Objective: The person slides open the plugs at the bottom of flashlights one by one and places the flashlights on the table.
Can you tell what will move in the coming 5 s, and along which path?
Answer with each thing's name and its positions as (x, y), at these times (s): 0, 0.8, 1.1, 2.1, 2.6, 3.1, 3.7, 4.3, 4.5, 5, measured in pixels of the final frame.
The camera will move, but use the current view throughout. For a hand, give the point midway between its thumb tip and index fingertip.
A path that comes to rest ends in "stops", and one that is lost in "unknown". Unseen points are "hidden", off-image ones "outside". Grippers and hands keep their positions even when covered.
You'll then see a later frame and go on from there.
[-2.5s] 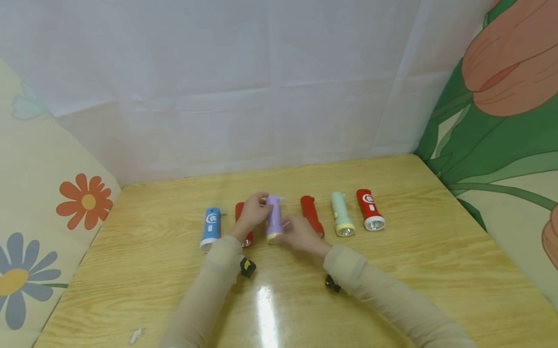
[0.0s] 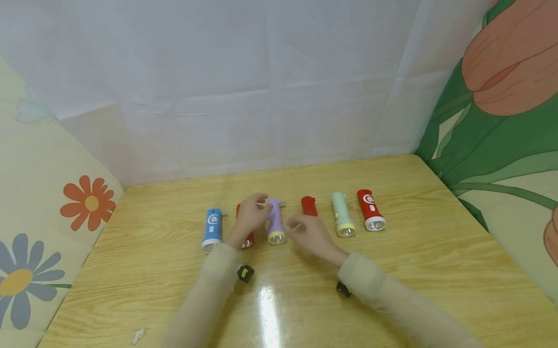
left hand: (271, 202) (280, 212) (282, 214) (284, 215) (285, 213) (290, 205) (295, 197) (302, 198) (305, 198) (308, 199)
right hand: (288, 229) (310, 228) (317, 229) stops

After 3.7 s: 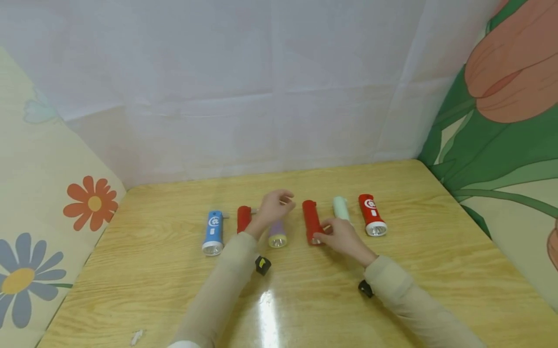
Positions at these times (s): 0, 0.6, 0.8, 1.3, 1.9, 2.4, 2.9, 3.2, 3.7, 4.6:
left hand: (297, 201) (303, 201) (306, 201) (309, 202) (310, 205) (308, 204) (307, 201) stops

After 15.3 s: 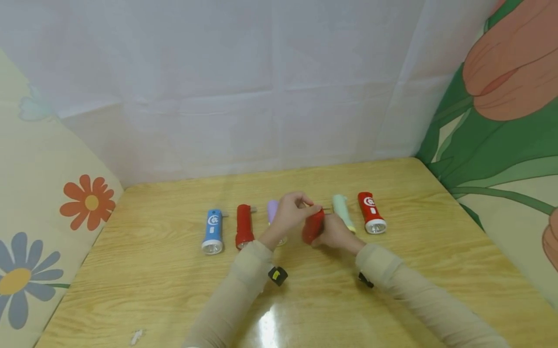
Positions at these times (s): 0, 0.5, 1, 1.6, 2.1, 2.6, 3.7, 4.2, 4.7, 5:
left hand: (320, 208) (315, 206) (312, 208) (314, 213) (315, 214) (315, 213) (312, 204) stops

